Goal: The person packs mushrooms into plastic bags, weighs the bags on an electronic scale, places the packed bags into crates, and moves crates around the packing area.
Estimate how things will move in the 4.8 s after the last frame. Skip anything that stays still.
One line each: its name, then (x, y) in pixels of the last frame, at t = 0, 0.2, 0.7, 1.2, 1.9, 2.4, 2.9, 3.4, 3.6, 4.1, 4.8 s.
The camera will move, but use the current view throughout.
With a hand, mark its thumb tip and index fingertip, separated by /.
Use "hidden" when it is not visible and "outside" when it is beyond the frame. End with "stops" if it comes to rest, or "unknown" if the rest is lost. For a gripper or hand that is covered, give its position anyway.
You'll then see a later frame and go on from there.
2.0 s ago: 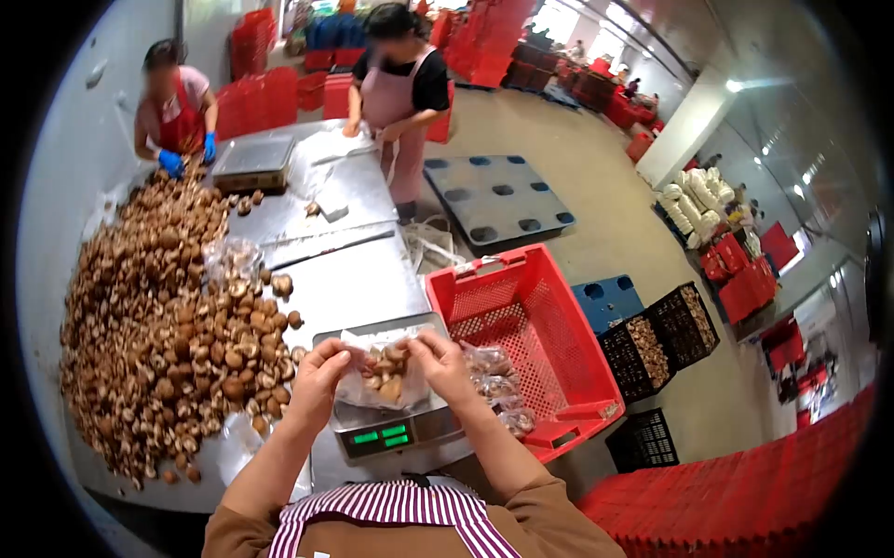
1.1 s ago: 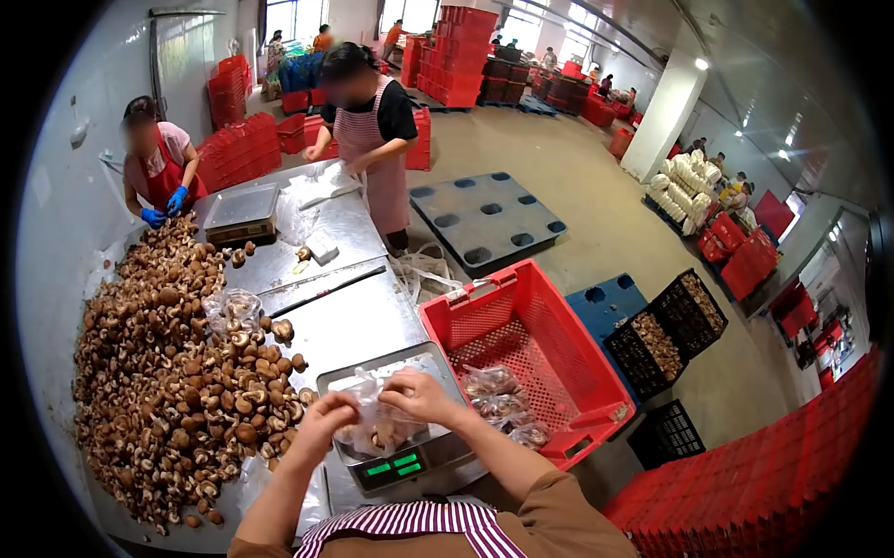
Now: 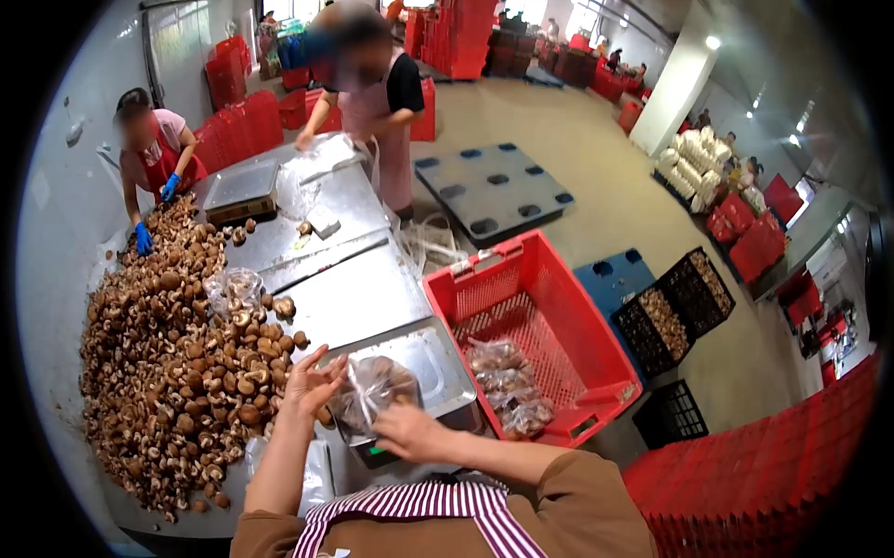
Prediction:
clear plastic bag of mushrooms: (374, 391) (394, 395) (501, 334) (474, 332) (482, 324) stops
clear plastic bag of mushrooms: (233, 292) (233, 292) (233, 292) (233, 292) (233, 292) (233, 292) (236, 291) (224, 286) (230, 284) (372, 366) (374, 382)
left hand: (315, 350)/(323, 346) (383, 372)/(386, 359) (454, 394)/(459, 378) (423, 406)/(424, 400) (441, 398)/(443, 394) (339, 383)/(342, 375) (229, 290)/(217, 280) (209, 253)/(212, 248) (220, 236)/(225, 231) (310, 357)/(314, 352) (326, 388)/(335, 370)
right hand: (381, 436)/(379, 423) (403, 401)/(405, 368) (511, 319)/(505, 319) (468, 330)/(466, 328) (499, 345)/(503, 341) (487, 287)/(483, 284) (454, 305)/(449, 303) (403, 306)/(397, 305) (357, 319)/(351, 322) (426, 324)/(413, 329) (395, 377)/(399, 344)

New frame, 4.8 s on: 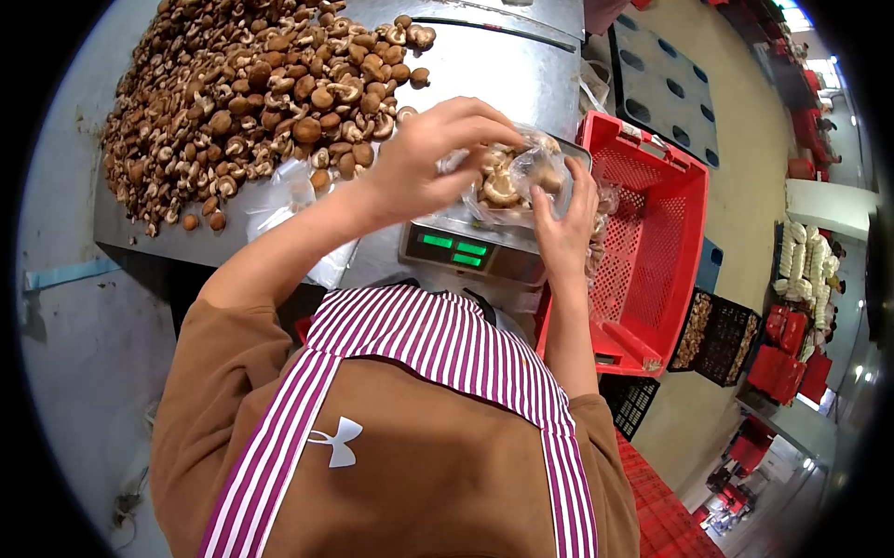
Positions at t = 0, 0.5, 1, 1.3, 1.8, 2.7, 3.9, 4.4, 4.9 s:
clear plastic bag of mushrooms: (508, 179) (511, 177) (507, 170) (520, 179) (518, 176) (541, 181) (498, 189) (501, 186) (514, 184)
left hand: (478, 155)/(517, 143) (495, 182)/(508, 163) (490, 183)/(506, 159) (496, 165)/(497, 154) (464, 149)/(464, 155) (510, 173)/(511, 182) (491, 162)/(490, 159) (482, 128)/(479, 138) (490, 104)/(495, 108)
right hand: (539, 191)/(572, 162) (542, 197)/(553, 187) (544, 195)/(555, 188) (596, 204)/(598, 195) (599, 179)/(619, 170) (614, 203)/(606, 204) (537, 197)/(537, 199) (538, 216)/(537, 211) (533, 204)/(539, 197)

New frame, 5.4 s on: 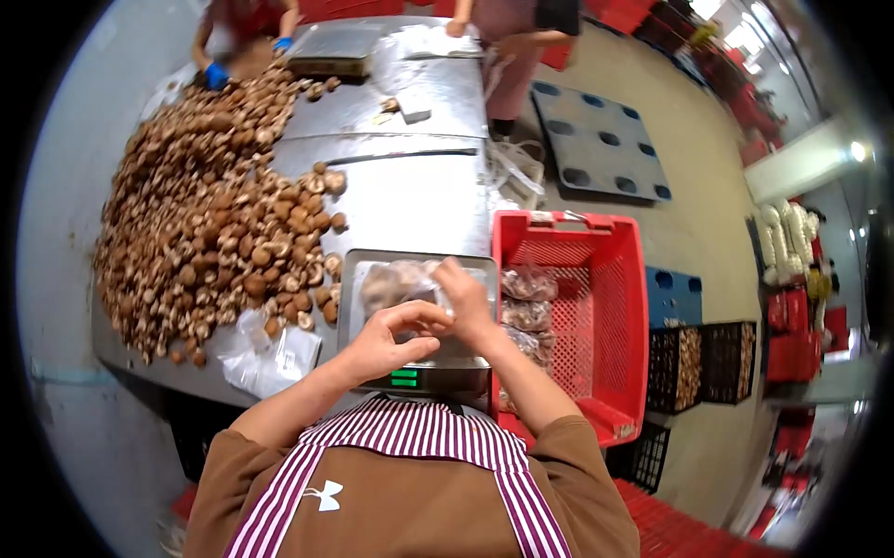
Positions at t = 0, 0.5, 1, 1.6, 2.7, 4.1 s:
clear plastic bag of mushrooms: (401, 287) (426, 177) (412, 176) stops
stack of empty plastic bags: (268, 357) (268, 357) (257, 367) (255, 368) (282, 382) (254, 393)
left hand: (430, 341)/(443, 316) (325, 343)/(329, 334) (245, 367)/(232, 358) (240, 376)/(229, 368) (261, 295)/(244, 274) (263, 363)/(258, 347)
right hand: (430, 298)/(430, 274) (442, 175)/(438, 165) (271, 327)/(262, 318) (277, 386)/(272, 381) (302, 385)/(303, 380) (272, 345)/(274, 334)

